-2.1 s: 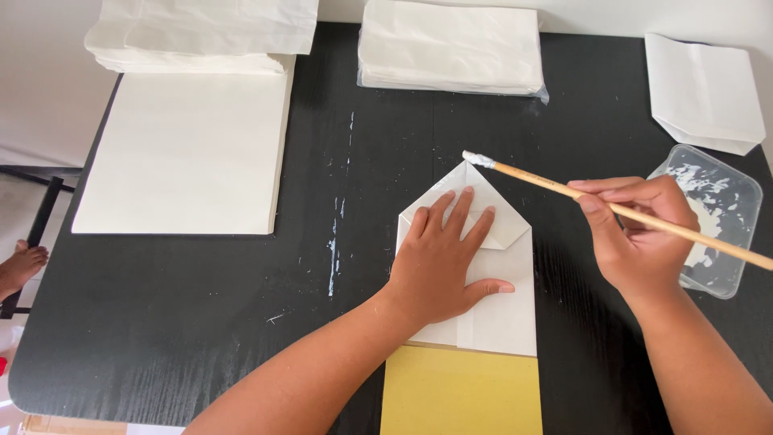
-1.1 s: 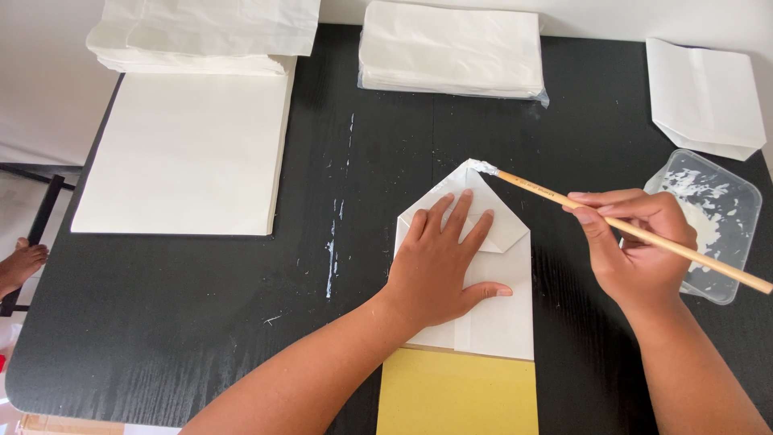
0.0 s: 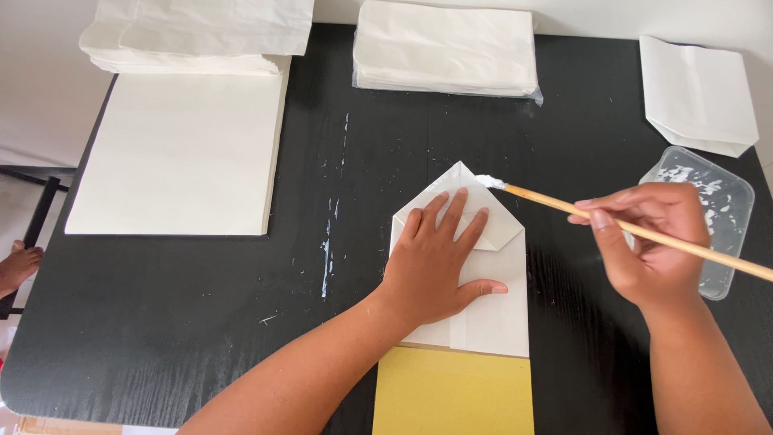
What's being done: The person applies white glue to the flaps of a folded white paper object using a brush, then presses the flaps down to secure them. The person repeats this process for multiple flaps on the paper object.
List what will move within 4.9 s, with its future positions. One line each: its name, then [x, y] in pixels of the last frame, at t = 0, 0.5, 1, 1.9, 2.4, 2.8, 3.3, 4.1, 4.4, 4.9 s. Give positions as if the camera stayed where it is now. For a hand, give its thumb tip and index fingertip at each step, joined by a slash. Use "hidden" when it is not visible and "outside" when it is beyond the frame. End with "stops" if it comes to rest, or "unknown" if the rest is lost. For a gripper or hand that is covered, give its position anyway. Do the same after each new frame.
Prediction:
wooden glue brush: [626, 226] [640, 235] [649, 233] [589, 211] [590, 213] [629, 214] [710, 204] outside [743, 244] [743, 244]
left hand: [507, 289]/[483, 211] [507, 290]/[485, 211] [507, 289]/[484, 211] [504, 286]/[483, 209] [503, 287]/[483, 210] [503, 286]/[484, 210] [504, 286]/[486, 211] [504, 283]/[496, 216] [511, 283]/[493, 206] [443, 239]/[427, 194]
right hand: [597, 211]/[622, 201] [605, 220]/[630, 205] [634, 217]/[659, 206] [560, 201]/[584, 183] [556, 197]/[580, 182] [591, 194]/[621, 180] [753, 191]/[740, 203] outside outside [473, 234]/[498, 171]

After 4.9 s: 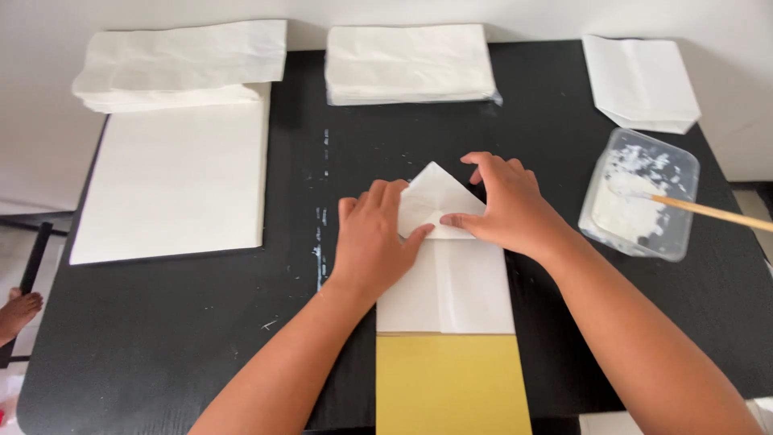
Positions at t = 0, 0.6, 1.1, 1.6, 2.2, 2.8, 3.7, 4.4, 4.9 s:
left hand: [424, 232]/[406, 193] [426, 228]/[403, 188] [427, 222]/[400, 177] [434, 228]/[428, 175] [435, 227]/[436, 206] [432, 228]/[436, 222] [428, 227]/[432, 225] [427, 231]/[423, 211] [425, 246]/[415, 202]
right hand: [451, 224]/[468, 166] [440, 228]/[462, 174] [436, 228]/[455, 183] [439, 224]/[448, 187] [449, 235]/[448, 201] [458, 233]/[453, 217] [468, 234]/[468, 211] [456, 240]/[444, 232] [455, 243]/[445, 232]

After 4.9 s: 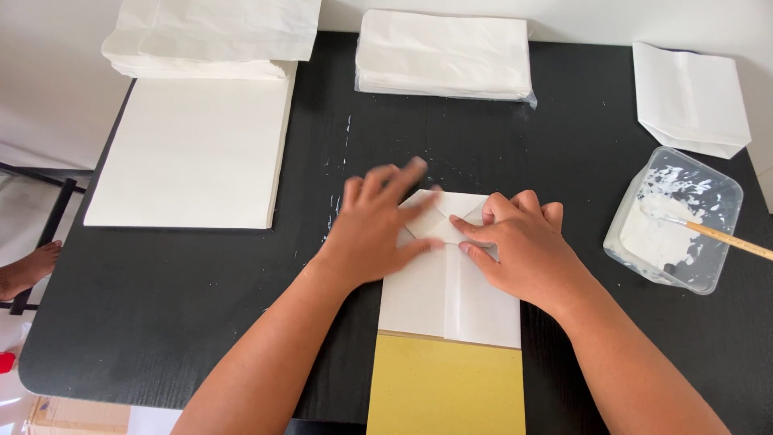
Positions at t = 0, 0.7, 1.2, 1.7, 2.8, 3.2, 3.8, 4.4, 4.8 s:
left hand: [438, 247]/[433, 201] [455, 265]/[449, 214] [445, 246]/[451, 221] [442, 244]/[451, 226] [426, 228]/[411, 199] [427, 224]/[406, 196] [454, 253]/[455, 227] [447, 249]/[449, 237] [443, 248]/[446, 235]
right hand: [469, 249]/[460, 235] [470, 250]/[462, 237] [486, 234]/[476, 216] [493, 236]/[488, 215] [474, 253]/[469, 235] [474, 252]/[469, 236] [476, 251]/[473, 236] [494, 236]/[492, 208] [487, 235]/[477, 208]

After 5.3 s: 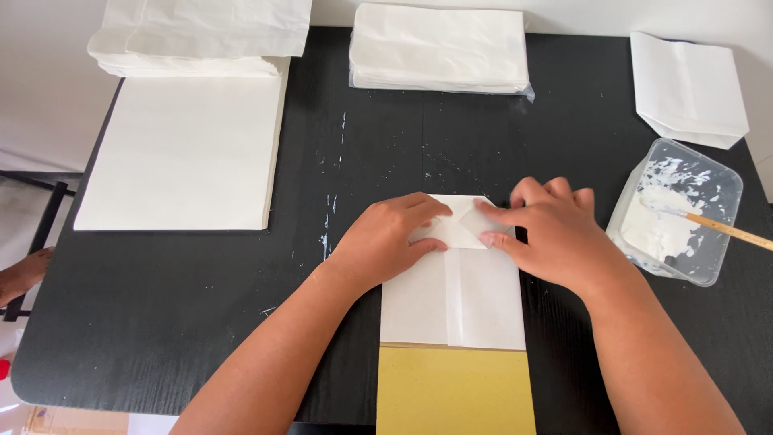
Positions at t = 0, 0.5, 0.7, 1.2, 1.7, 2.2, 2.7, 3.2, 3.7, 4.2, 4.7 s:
folded white paper bag: [452, 271] [451, 269] [450, 269] [451, 269] [451, 268] [441, 273] [427, 293] [436, 287] [609, 88] [560, 84] [556, 101]
yellow cardboard template: [454, 391] [454, 391] [454, 391] [454, 391] [454, 391] [417, 395] [391, 402] [394, 405] [357, 100] [328, 86] [318, 99]
left hand: [447, 246]/[448, 214] [430, 236]/[411, 192] [434, 246]/[425, 218] [436, 248]/[436, 227] [433, 198]/[444, 184] [428, 203]/[428, 186] [431, 214]/[432, 198] [436, 211]/[432, 176] [197, 122]/[309, 79] [307, 137]/[306, 121] [298, 142]/[302, 118]
right hand: [490, 237]/[484, 220] [473, 251]/[468, 232] [472, 249]/[466, 231] [467, 255]/[462, 227] [473, 209]/[472, 192] [468, 219]/[475, 204] [462, 237]/[470, 225] [476, 231]/[466, 227] [683, 115]/[687, 138] [678, 118]/[693, 127] [682, 123]/[679, 135]

